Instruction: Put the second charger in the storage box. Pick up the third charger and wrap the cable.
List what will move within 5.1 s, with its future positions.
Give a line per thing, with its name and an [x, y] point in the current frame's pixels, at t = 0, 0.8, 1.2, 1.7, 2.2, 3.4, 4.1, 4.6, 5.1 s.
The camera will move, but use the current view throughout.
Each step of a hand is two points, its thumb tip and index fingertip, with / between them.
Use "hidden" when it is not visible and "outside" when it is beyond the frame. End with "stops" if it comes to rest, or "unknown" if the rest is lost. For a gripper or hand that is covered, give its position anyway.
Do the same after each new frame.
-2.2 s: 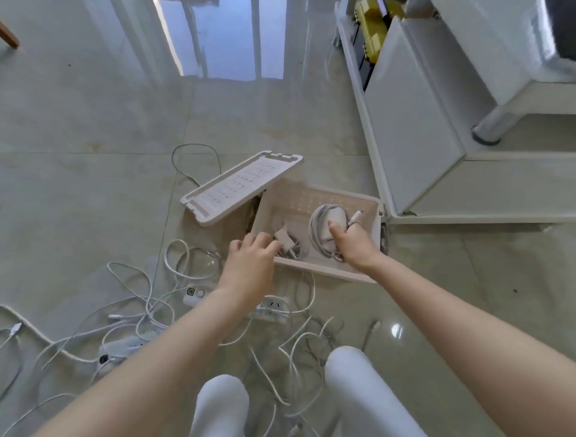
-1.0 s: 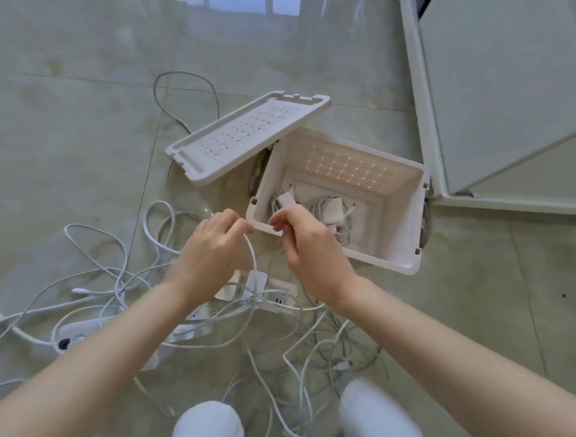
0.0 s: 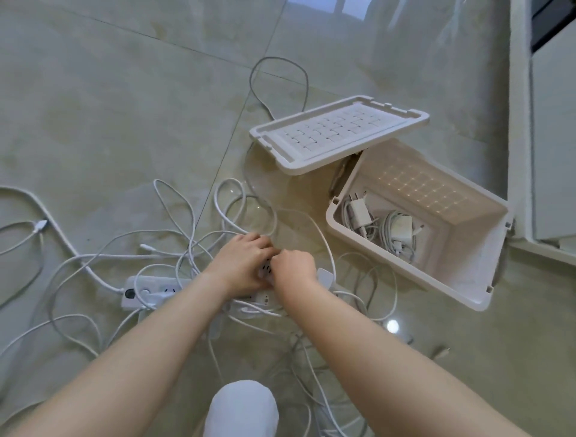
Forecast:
white charger with long grey cable: [280, 279] [287, 277] [288, 278] [286, 272] [321, 237] hidden hidden hidden hidden
left hand: [272, 281]/[273, 261] [273, 269]/[281, 251] [275, 270]/[284, 250] [277, 271]/[279, 249] [293, 236]/[293, 239] unknown
right hand: [281, 265]/[277, 262] [282, 266]/[274, 265] [286, 267]/[279, 265] [290, 264]/[289, 255] [309, 262]/[326, 231] unknown

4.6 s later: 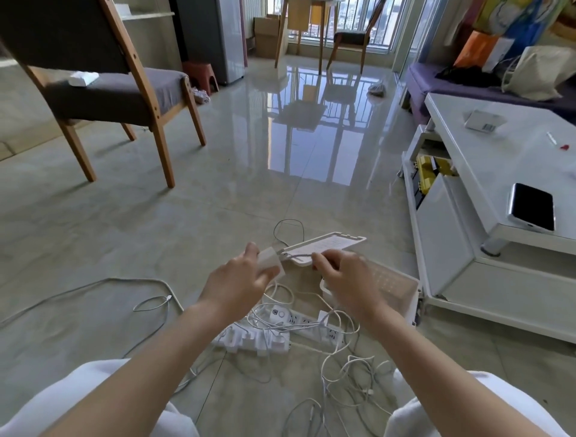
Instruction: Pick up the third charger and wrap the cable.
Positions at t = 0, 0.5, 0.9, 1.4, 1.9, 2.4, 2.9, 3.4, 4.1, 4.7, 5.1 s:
white charger with long grey cable: [269, 264] [273, 257] [289, 254] [279, 293] [271, 250] [284, 244] [287, 252] [273, 277] [275, 255] [276, 242] [283, 230]
left hand: [276, 261]/[257, 260] [264, 249]/[280, 256] [289, 238]/[303, 255] [290, 286]/[274, 290] [278, 248]/[260, 246] [267, 228]/[291, 241] [283, 236]/[308, 253] [282, 252]/[274, 270] [280, 258]/[263, 248] [277, 232]/[267, 243] [269, 222]/[293, 224]
right hand: [312, 253]/[310, 270] [274, 309]/[266, 313] [291, 306]/[304, 321] [297, 285]/[317, 296] [284, 284]/[276, 277] [288, 322]/[273, 323] [306, 301]/[307, 314] [295, 279]/[315, 294] [298, 260]/[298, 278] [271, 302]/[269, 289] [289, 330]/[286, 344]

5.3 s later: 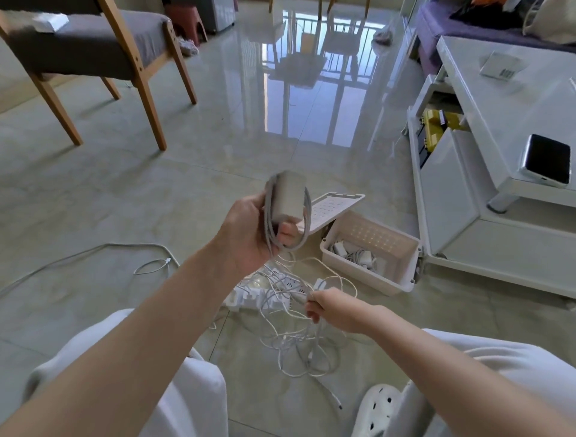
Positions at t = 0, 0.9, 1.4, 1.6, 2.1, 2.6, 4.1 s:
white charger with long grey cable: [288, 199] [277, 222] [276, 204] [288, 212] [301, 216] [277, 261] [288, 215]
left hand: [278, 187]/[305, 198] [285, 219]/[265, 217] [280, 196]/[270, 207] [268, 190]/[289, 205] [297, 206]/[324, 216] [290, 240]/[271, 256] [265, 194]/[298, 210]
right hand: [310, 304]/[315, 320] [295, 242]/[290, 250] [273, 273]/[266, 262] [280, 282]/[270, 297] [306, 298]/[305, 312] [309, 265]/[310, 279] [288, 267]/[275, 262]

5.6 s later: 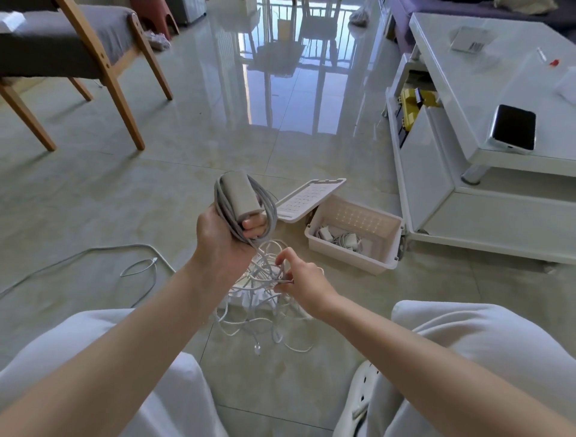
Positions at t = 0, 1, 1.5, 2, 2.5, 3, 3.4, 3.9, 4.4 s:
white charger with long grey cable: [240, 196] [255, 219] [248, 244] [255, 207] [246, 198] [249, 188] [247, 214] [253, 233] [256, 211]
left hand: [242, 192]/[250, 192] [249, 193]/[270, 218] [263, 211]/[261, 236] [258, 199]/[241, 198] [243, 183]/[231, 198] [236, 178]/[261, 179] [241, 177]/[262, 203] [257, 201]/[254, 225] [257, 203]/[239, 204]
right hand: [278, 287]/[277, 267] [260, 249]/[265, 252] [281, 223]/[287, 234] [287, 198]/[305, 225] [252, 248]/[246, 257] [258, 257]/[264, 276] [280, 222]/[280, 229] [287, 226]/[289, 237] [272, 228]/[274, 241]

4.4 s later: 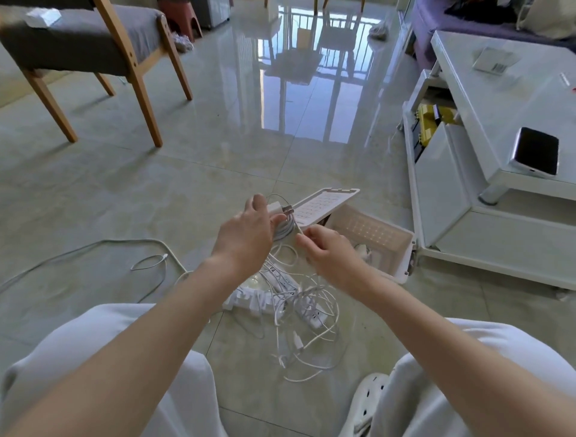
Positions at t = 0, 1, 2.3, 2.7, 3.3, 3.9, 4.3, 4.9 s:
white charger with long grey cable: [278, 216] [286, 224] [282, 225] [282, 225] [273, 212] [270, 211] [273, 220] [283, 230]
left hand: [279, 209]/[261, 208] [283, 209]/[301, 227] [274, 205]/[292, 219] [272, 208]/[294, 222] [270, 182]/[285, 206] [267, 182]/[285, 209] [270, 190]/[294, 217] [280, 197]/[285, 229]
right hand: [294, 235]/[294, 247] [292, 288]/[290, 289] [306, 258]/[302, 248] [318, 250]/[309, 242] [322, 227]/[310, 228] [303, 244]/[297, 249] [299, 236]/[292, 236] [312, 214]/[309, 221]

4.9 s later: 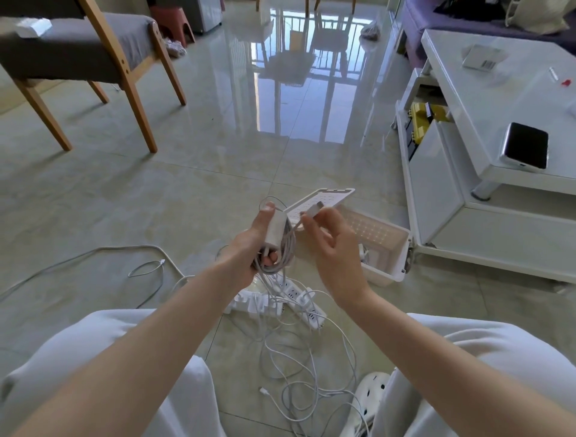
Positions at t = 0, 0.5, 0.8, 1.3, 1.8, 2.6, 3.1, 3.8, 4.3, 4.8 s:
white charger with long grey cable: [275, 232] [262, 225] [273, 222] [274, 227] [283, 233] [284, 236] [276, 233] [291, 223] [279, 219] [280, 231]
left hand: [272, 199]/[278, 231] [257, 196]/[268, 220] [267, 192]/[287, 218] [271, 199]/[294, 228] [280, 202]/[301, 229] [280, 206]/[295, 234] [277, 207]/[285, 233] [286, 190]/[300, 217] [269, 187]/[296, 217] [275, 200]/[298, 224]
right hand: [303, 215]/[300, 222] [327, 210]/[319, 218] [313, 235]/[299, 235] [288, 250]/[281, 246] [295, 250]/[309, 232] [296, 228]/[295, 229] [298, 225]/[296, 228] [312, 233]/[295, 230] [296, 242]/[284, 235] [299, 246]/[289, 246]

